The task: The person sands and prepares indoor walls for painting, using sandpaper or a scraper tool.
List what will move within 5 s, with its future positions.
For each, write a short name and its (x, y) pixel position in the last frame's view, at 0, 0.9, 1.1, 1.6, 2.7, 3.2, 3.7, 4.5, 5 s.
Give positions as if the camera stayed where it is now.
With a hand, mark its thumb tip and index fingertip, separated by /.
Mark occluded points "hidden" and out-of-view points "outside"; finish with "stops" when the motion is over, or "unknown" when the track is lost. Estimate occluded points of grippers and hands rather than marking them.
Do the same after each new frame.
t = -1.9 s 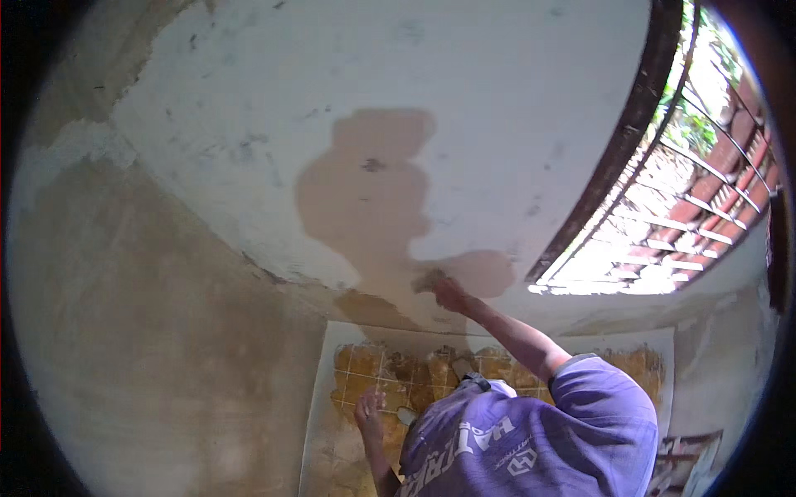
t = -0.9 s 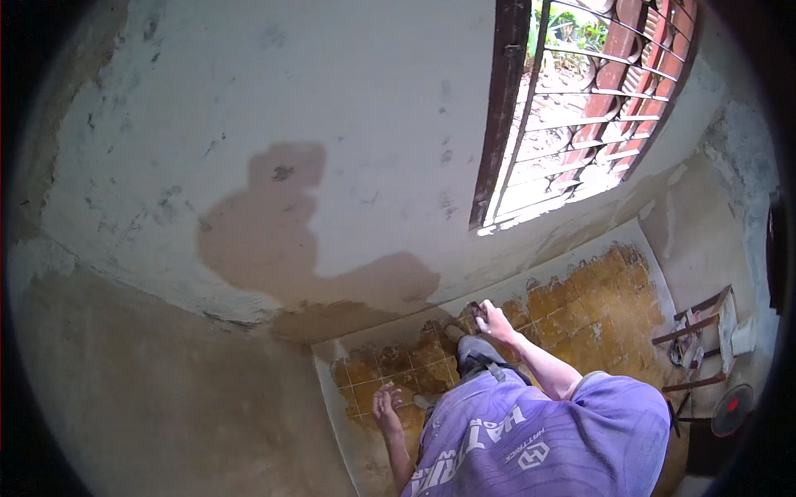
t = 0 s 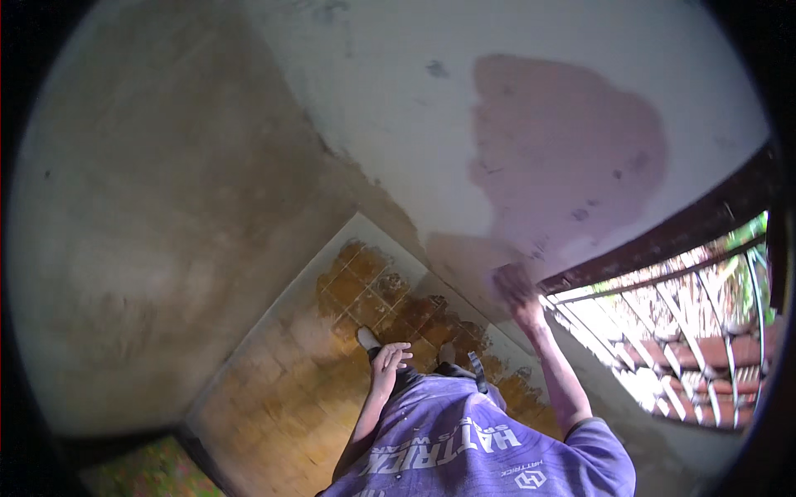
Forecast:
dusty folded piece of sandpaper: (510, 281) (476, 401) (475, 418) (501, 443) (548, 461) (621, 395) (619, 403) (618, 405) (598, 384)
left hand: (398, 350)/(404, 347) (395, 322)/(400, 312) (420, 316)/(427, 307) (525, 355)/(541, 344) (658, 393)/(670, 386) (650, 389)/(659, 381) (646, 381)/(657, 368) (651, 384)/(657, 374) (651, 383)/(656, 375)
right hand: (507, 297)/(493, 283) (475, 409)/(478, 399) (470, 426)/(471, 424) (502, 447)/(508, 443) (553, 461)/(556, 457) (616, 399)/(616, 398) (611, 408)/(615, 407) (613, 411)/(619, 407) (592, 393)/(597, 386)

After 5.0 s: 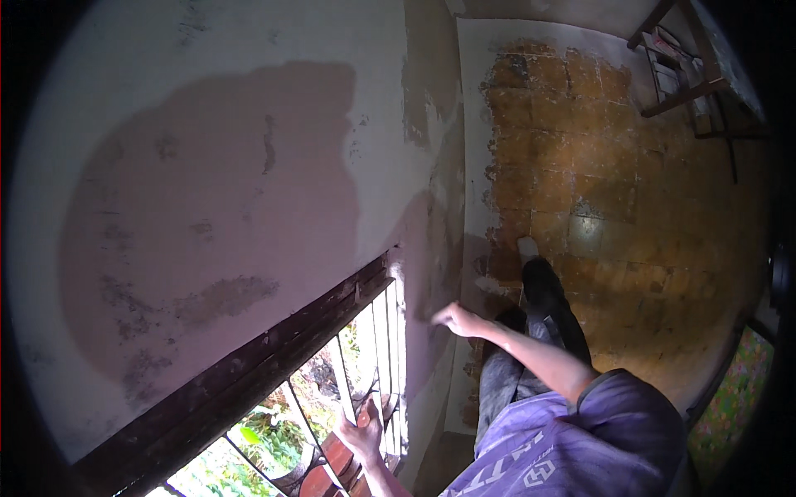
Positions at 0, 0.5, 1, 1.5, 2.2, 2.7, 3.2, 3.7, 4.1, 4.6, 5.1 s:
dusty folded piece of sandpaper: (432, 318) (421, 238) (424, 215) (428, 222) (521, 347) (533, 356) (437, 229) (449, 273) (429, 373) (437, 305) (417, 298)
right hand: (447, 311)/(435, 310) (433, 250)/(424, 237) (433, 230)/(427, 225) (441, 241)/(437, 239) (525, 349)/(518, 343) (532, 353)/(527, 349) (440, 244)/(436, 230) (451, 299)/(450, 285) (436, 373)/(429, 368) (408, 346)/(404, 338) (420, 312)/(416, 300)

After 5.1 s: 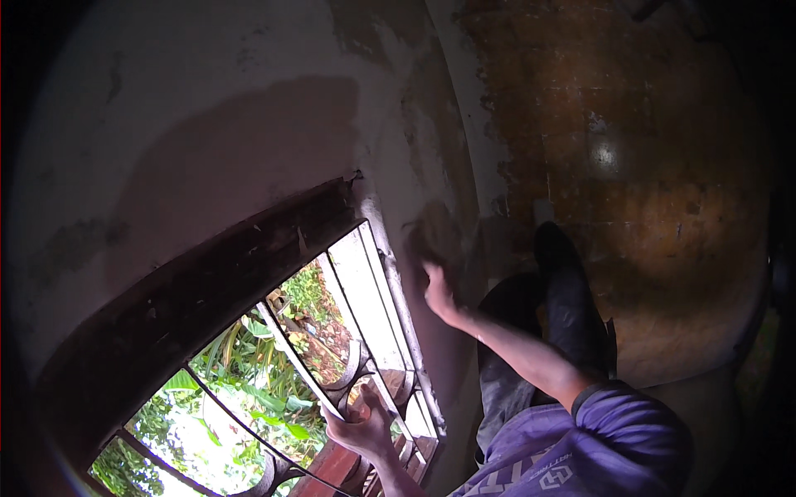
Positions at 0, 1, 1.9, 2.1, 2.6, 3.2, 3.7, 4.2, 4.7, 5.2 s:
dusty folded piece of sandpaper: (423, 251) (432, 208) (471, 246) (498, 310) (515, 419) (564, 443) (579, 463) (531, 480) (532, 432) (463, 313)
left hand: (360, 393)/(340, 392) (365, 386)/(344, 388) (368, 374)/(342, 378) (379, 383)/(327, 385) (518, 432)/(506, 409) (554, 454)/(557, 443) (574, 469)/(570, 456) (519, 483)/(517, 475) (476, 481)/(466, 483) (417, 457)/(393, 462)
right hand: (429, 267)/(423, 254) (428, 220)/(422, 204) (492, 254)/(482, 252) (520, 321)/(505, 311) (529, 424)/(522, 414) (569, 438)/(567, 430) (583, 464)/(583, 455) (534, 484)/(522, 473) (533, 432)/(526, 426) (467, 323)/(457, 313)

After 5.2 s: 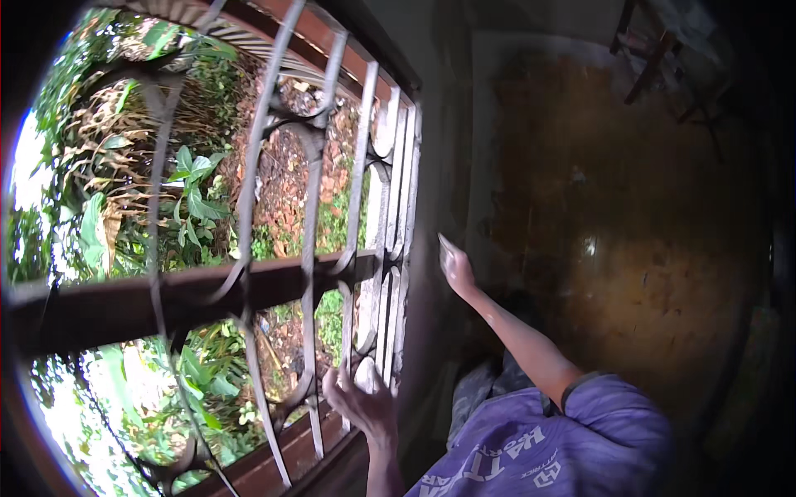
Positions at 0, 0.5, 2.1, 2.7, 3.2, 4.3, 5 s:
dusty folded piece of sandpaper: (446, 246) (458, 287) (452, 177) (409, 256) (397, 304) (427, 284) (427, 312)
left hand: (372, 371)/(343, 362) (363, 366)/(341, 373) (349, 397)/(319, 389) (348, 383)/(326, 378) (354, 379)/(330, 372) (358, 387)/(345, 379) (352, 397)/(338, 390)
right hand: (448, 259)/(441, 246) (442, 292)/(450, 280) (439, 186)/(436, 171) (408, 268)/(411, 253) (405, 309)/(402, 294) (423, 302)/(421, 284) (420, 329)/(415, 319)

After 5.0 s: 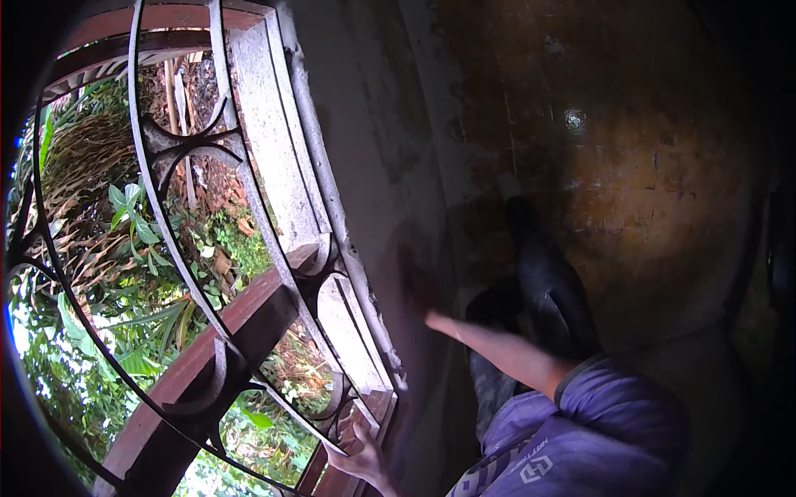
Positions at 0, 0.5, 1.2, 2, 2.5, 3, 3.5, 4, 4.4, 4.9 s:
dusty folded piece of sandpaper: (410, 273) (436, 283) (595, 301) (547, 337) (525, 339) (486, 319) (388, 271) (404, 319) (425, 290) (414, 332)
left hand: (354, 426)/(336, 423) (354, 420)/(340, 421) (468, 471)/(420, 475) (505, 473)/(467, 479) (460, 480)/(431, 484) (427, 463)/(380, 478) (360, 407)/(323, 409) (357, 405)/(334, 398) (357, 410)/(338, 405) (367, 440)/(327, 449)
right hand: (409, 296)/(397, 288) (433, 290)/(426, 286) (600, 303)/(597, 295) (553, 342)/(544, 333) (528, 342)/(520, 330) (486, 315)/(479, 312) (390, 277)/(389, 258) (404, 319)/(405, 301) (417, 303)/(419, 292) (414, 339)/(412, 325)

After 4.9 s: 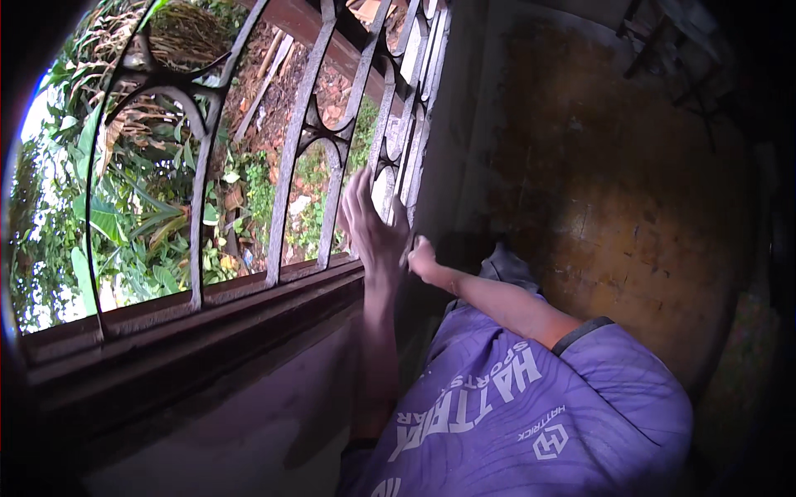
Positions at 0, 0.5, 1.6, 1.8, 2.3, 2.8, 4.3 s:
dusty folded piece of sandpaper: (415, 246) (459, 281) (468, 177) (420, 284) (446, 187) (434, 317) (542, 260)
left hand: (395, 199)/(370, 171) (409, 337)/(402, 325) (430, 285)/(428, 270) (430, 284)/(429, 271) (446, 299)/(447, 289) (443, 315)/(417, 306) (512, 364)/(504, 359)
right hand: (414, 251)/(416, 242) (460, 282)/(454, 270) (437, 193)/(438, 186) (419, 271)/(414, 274) (436, 186)/(443, 180) (444, 312)/(428, 305) (547, 262)/(538, 265)

